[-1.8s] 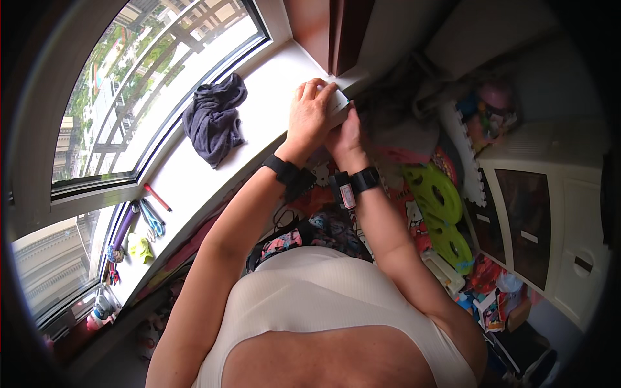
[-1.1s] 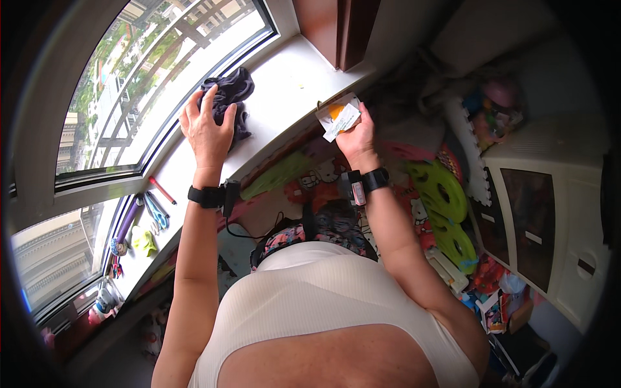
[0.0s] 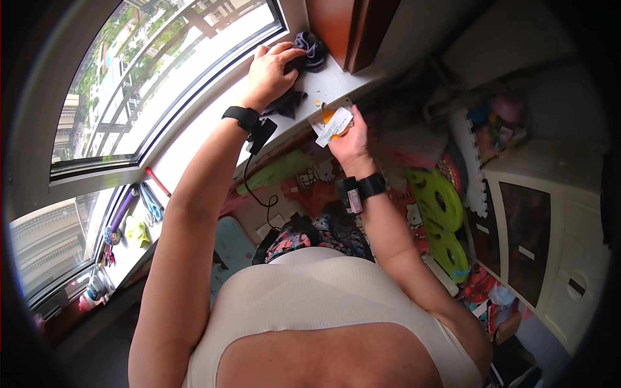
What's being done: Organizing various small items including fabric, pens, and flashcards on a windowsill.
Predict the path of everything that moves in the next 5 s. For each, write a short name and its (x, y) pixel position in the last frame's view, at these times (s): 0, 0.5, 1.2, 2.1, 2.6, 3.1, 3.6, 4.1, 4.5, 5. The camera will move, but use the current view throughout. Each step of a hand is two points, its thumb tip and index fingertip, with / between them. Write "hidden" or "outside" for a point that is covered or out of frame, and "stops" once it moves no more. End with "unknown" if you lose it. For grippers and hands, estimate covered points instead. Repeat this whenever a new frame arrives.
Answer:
dark purple cloth: (299, 70) (341, 99) (243, 115) (300, 73) (196, 175) (291, 86) (299, 84) (311, 97) (347, 85) (341, 90)
bunch of white and orange scraps: (334, 123) (340, 125) (365, 130) (391, 120) (388, 109) (389, 117) (399, 135) (401, 135) (415, 141) (431, 149)
"get up" flashcard: (323, 118) (337, 122) (355, 127) (381, 116) (379, 108) (379, 113) (389, 130) (391, 131) (406, 135) (422, 142)
left hand: (295, 70)/(305, 54) (328, 113)/(346, 96) (250, 115)/(248, 94) (313, 84)/(314, 61) (200, 177)/(192, 161) (303, 101)/(302, 82) (305, 66)/(307, 44) (342, 106)/(350, 88) (391, 87)/(389, 81) (391, 91)/(381, 81)
right hand: (355, 104)/(335, 98) (356, 105)/(340, 93) (389, 116)/(374, 104) (412, 108)/(399, 94) (407, 97)/(393, 83) (409, 104)/(396, 89) (422, 125)/(410, 109) (424, 126)/(413, 110) (439, 136)/(427, 119) (454, 144)/(445, 127)

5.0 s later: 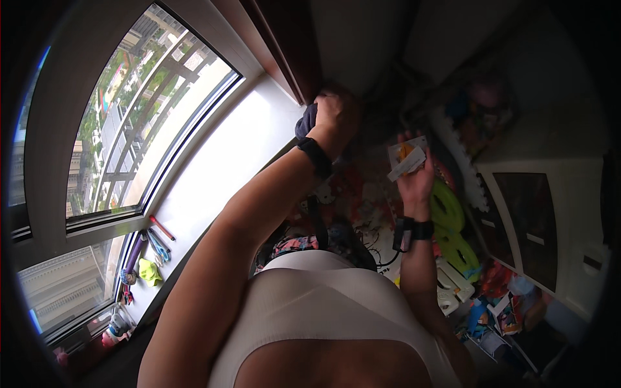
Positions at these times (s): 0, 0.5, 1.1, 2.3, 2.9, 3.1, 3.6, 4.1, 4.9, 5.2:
dark purple cloth: (308, 120) (309, 151) (273, 126) (194, 214) (249, 149) (270, 129) (291, 127) (309, 115) (318, 101) (260, 154)
bunch of white and orange scraps: (407, 158) (393, 154) (325, 142) (340, 154) (357, 147) (356, 151) (353, 156) (374, 161) (390, 181) (369, 175)
"get up" flashcard: (397, 153) (382, 151) (314, 139) (330, 155) (347, 147) (346, 151) (343, 155) (363, 158) (380, 176) (358, 171)
left hand: (356, 110)/(345, 102) (312, 124)/(311, 104) (275, 95)/(269, 83) (195, 215)/(174, 203) (240, 140)/(224, 129) (263, 114)/(249, 100) (290, 110)/(285, 91) (324, 130)/(325, 113) (343, 111)/(342, 103) (286, 168)/(285, 159)
right hand: (429, 148)/(418, 132) (413, 142)/(400, 127) (338, 123)/(321, 118) (349, 136)/(334, 129) (369, 130)/(354, 122) (369, 133)/(355, 124) (368, 138)/(353, 129) (395, 146)/(380, 132) (416, 173)/(404, 156) (392, 162)/(377, 146)

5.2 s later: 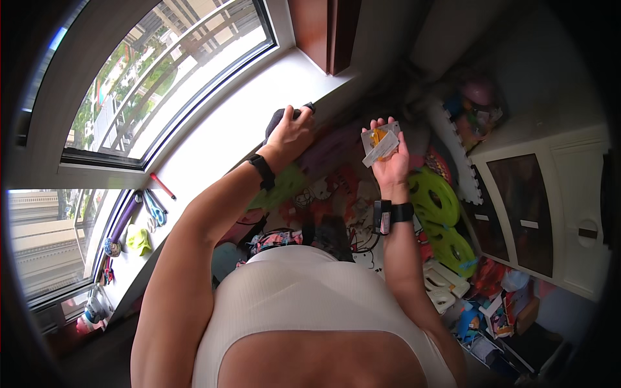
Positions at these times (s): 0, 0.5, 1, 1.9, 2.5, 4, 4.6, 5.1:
dark purple cloth: (279, 118) (204, 201) (202, 217) (221, 174) (251, 158) (349, 122) (346, 123) (350, 119)
bunch of white and orange scraps: (380, 144) (305, 139) (245, 172) (245, 162) (284, 149) (386, 129) (385, 127) (390, 118)
"get up" flashcard: (371, 140) (293, 140) (242, 179) (243, 168) (281, 158) (380, 135) (379, 132) (387, 125)
bunch of scissors and pens: (155, 206) (155, 206) (155, 206) (155, 206) (182, 163) (295, 73) (268, 87) (268, 97)
left hand: (303, 134)/(303, 126) (224, 207)/(223, 199) (189, 207)/(184, 197) (178, 176)/(168, 177) (207, 166)/(195, 153) (299, 80)/(288, 62) (291, 101)/(279, 81) (155, 235)/(133, 232)
right hand: (402, 133)/(389, 118) (328, 118)/(301, 115) (238, 159)/(231, 157) (238, 149)/(230, 149) (281, 136)/(272, 134) (389, 117)/(380, 110) (388, 115)/(380, 108) (393, 109)/(382, 100)

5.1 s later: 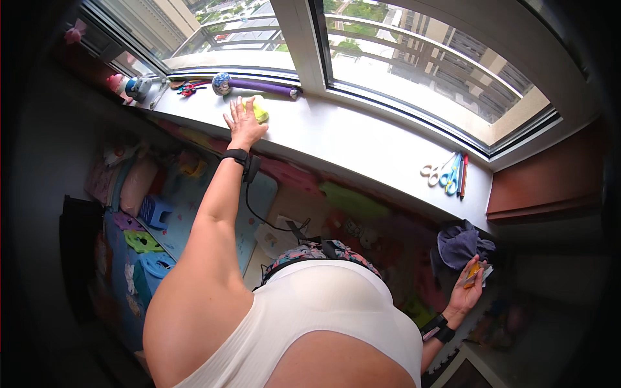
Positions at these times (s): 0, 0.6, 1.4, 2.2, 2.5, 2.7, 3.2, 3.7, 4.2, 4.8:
dark purple cloth: (459, 245) (457, 246) (463, 245) (395, 220) (369, 228) (370, 227) (386, 223) (388, 205) (384, 203) (379, 245)
bunch of white and orange scraps: (475, 274) (468, 274) (468, 270) (441, 259) (420, 234) (417, 224) (432, 219) (421, 207) (429, 260) (369, 378)
"get up" flashcard: (469, 275) (461, 273) (464, 264) (438, 252) (417, 225) (416, 215) (428, 209) (431, 174) (409, 159) (416, 161)
neon yellow-green cloth: (257, 110) (467, 172) (483, 188) stops
left hand: (267, 123)/(257, 99) (446, 177)/(466, 163) (461, 242)/(478, 221) (395, 215)/(417, 199) (397, 220)/(394, 219) (404, 217)/(399, 210) (414, 206)/(406, 203) (411, 176)/(404, 177) (400, 166)/(403, 185) (396, 221)/(396, 235)
right hand: (482, 272)/(484, 260) (477, 272)/(478, 264) (479, 264)/(479, 254) (454, 255)/(455, 245) (433, 229)/(434, 221) (428, 218)/(429, 210) (447, 224)/(443, 201) (442, 215)/(440, 201) (447, 264)/(448, 252) (375, 387)/(385, 379)

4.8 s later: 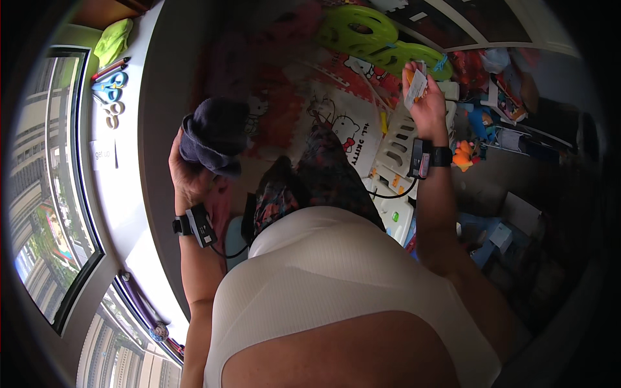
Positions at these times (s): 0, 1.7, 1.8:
dark purple cloth: (215, 135) (284, 151) (282, 151)
bunch of white and orange scraps: (416, 83) (370, 122) (364, 123)
left hand: (177, 131)/(196, 120) (281, 153)/(273, 148) (279, 153)/(272, 149)
right hand: (428, 74)/(415, 62) (371, 106)/(365, 107) (366, 108)/(360, 109)

